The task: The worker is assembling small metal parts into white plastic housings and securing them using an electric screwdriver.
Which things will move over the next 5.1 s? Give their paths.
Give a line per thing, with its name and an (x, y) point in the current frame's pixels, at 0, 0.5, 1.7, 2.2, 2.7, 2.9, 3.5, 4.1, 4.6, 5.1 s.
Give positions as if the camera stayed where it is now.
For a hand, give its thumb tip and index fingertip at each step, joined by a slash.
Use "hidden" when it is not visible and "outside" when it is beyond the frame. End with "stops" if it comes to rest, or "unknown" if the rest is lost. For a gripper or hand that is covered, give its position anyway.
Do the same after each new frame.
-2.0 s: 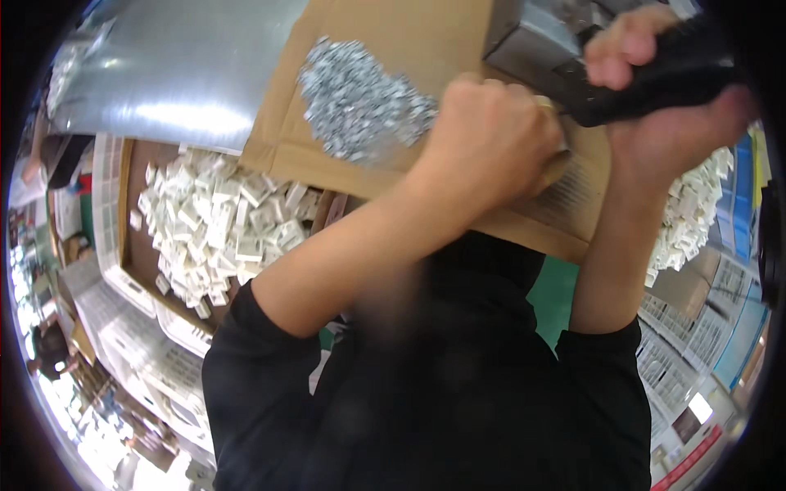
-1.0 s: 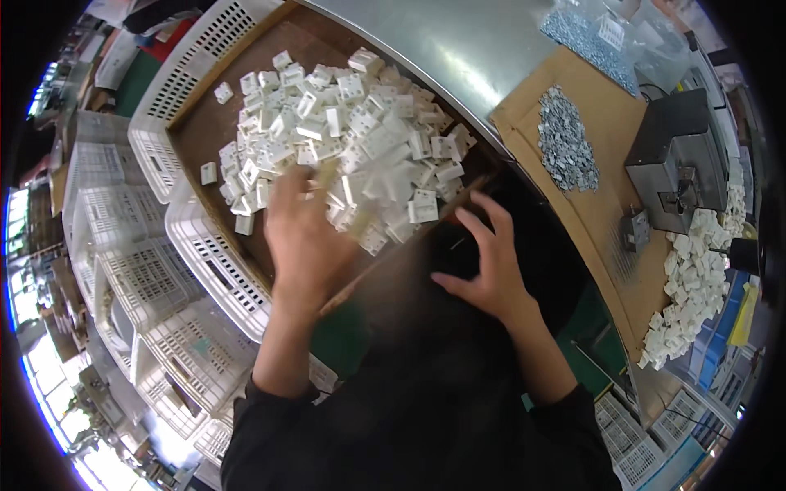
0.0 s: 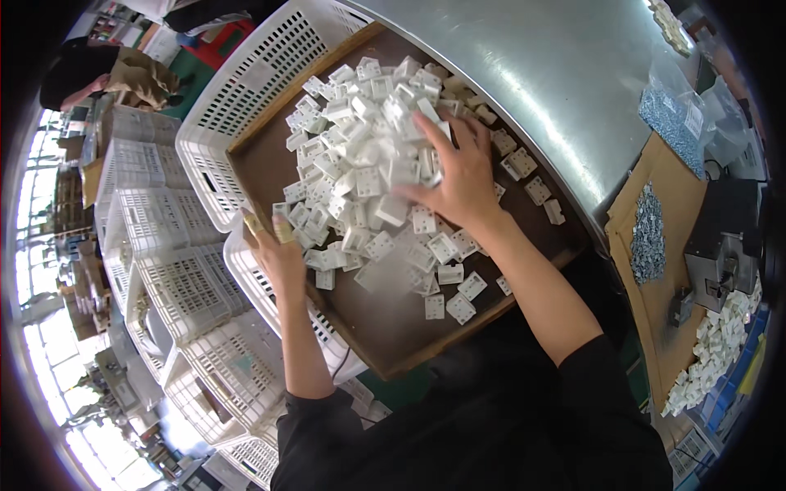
black electric screwdriver: (741, 274) (741, 274) (741, 274) (741, 274) (741, 274) (741, 274) (741, 274) (741, 274) (741, 274) (757, 319)
heap of white plastic housings: (375, 160) (379, 138) (510, 206) stops
white plastic housing: hidden hidden hidden hidden hidden (721, 318) (685, 308) (683, 304) (677, 304) (676, 305)
left hand: (284, 214)/(254, 206) (340, 164)/(301, 152) (652, 258)/(662, 251) (643, 246)/(648, 240) (669, 286)/(670, 278) (667, 289)/(670, 284) (672, 291)/(674, 281) (675, 294)/(678, 283) (668, 320)/(687, 281) (671, 317)/(684, 288)
right hand: (400, 191)/(419, 117) (415, 215)/(428, 144) (552, 359)/(558, 350) (602, 394)/(608, 385) (718, 317)/(720, 311) (715, 329)/(720, 326) (686, 308)/(691, 301) (676, 314)/(689, 304) (727, 357)/(732, 357) unknown

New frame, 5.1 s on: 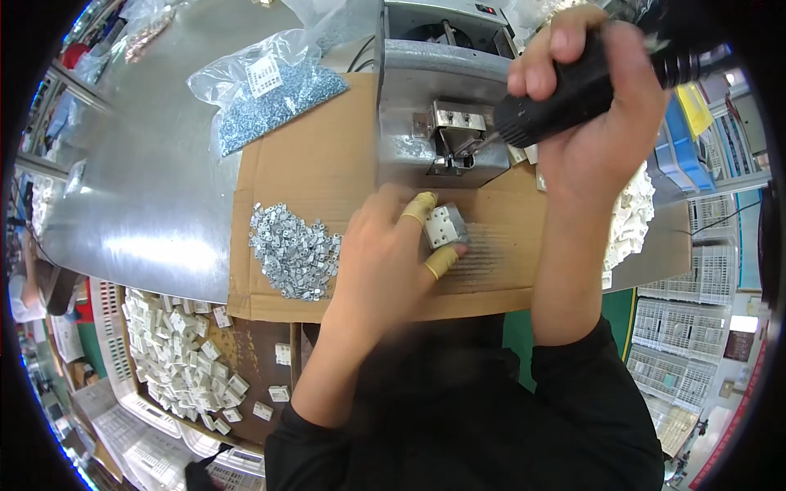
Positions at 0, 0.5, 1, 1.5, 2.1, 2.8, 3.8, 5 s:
black electric screwdriver: (602, 80) (584, 81) (599, 86) (610, 90) (598, 102) (550, 97) (565, 72) (565, 72)
left hand: (451, 243)/(430, 203) (450, 243)/(428, 204) (449, 241)/(427, 202) (449, 241)/(427, 203) (451, 243)/(427, 204) (459, 241)/(421, 222) (228, 229)/(223, 212) (415, 226)/(414, 212)
right hand: (655, 38)/outside (664, 137)/(525, 79) (676, 155)/(596, 21) (697, 185)/(628, 21) (661, 155)/(524, 91) (585, 171)/(489, 52) (577, 245)/(559, 234) (524, 217)/(509, 174)

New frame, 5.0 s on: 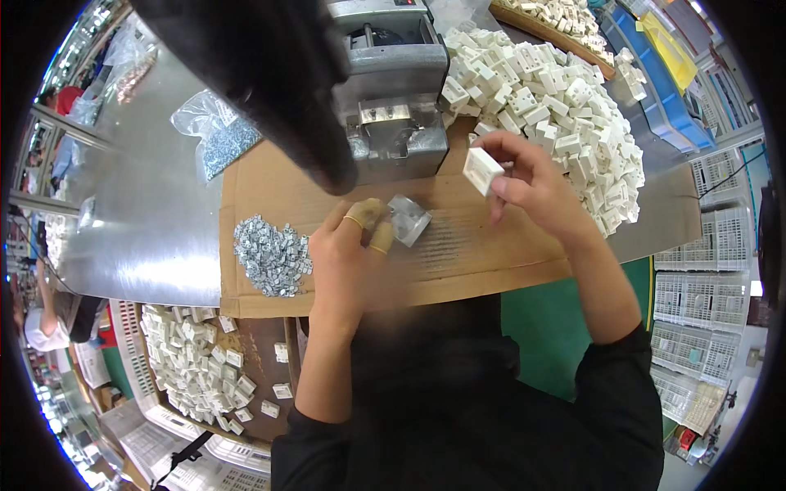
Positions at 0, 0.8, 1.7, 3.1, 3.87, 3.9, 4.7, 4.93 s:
black electric screwdriver: (264, 74) (264, 74) (264, 74) (513, 79) (515, 79) (540, 69) (350, 74) (350, 74)
white plastic housing: (483, 171) (417, 190) (409, 215) (407, 219) (395, 226) (379, 240) hidden hidden
white plastic housing: hidden hidden hidden hidden hidden hidden (516, 174) (513, 206)
left hand: (380, 219)/(376, 205) (389, 219)/(382, 206) (414, 245)/(385, 190) (416, 229)/(388, 202) (398, 234)/(358, 223) (378, 242)/(336, 234) (282, 237)/(273, 222) (290, 222)/(282, 220)
right hand: (485, 196)/(467, 156) (412, 200)/(419, 177) (378, 10)/(381, 2) (535, 109)/(456, 30) (487, 114)/(480, 52) (509, 111)/(502, 63) (522, 181)/(522, 158) (521, 212)/(511, 184)

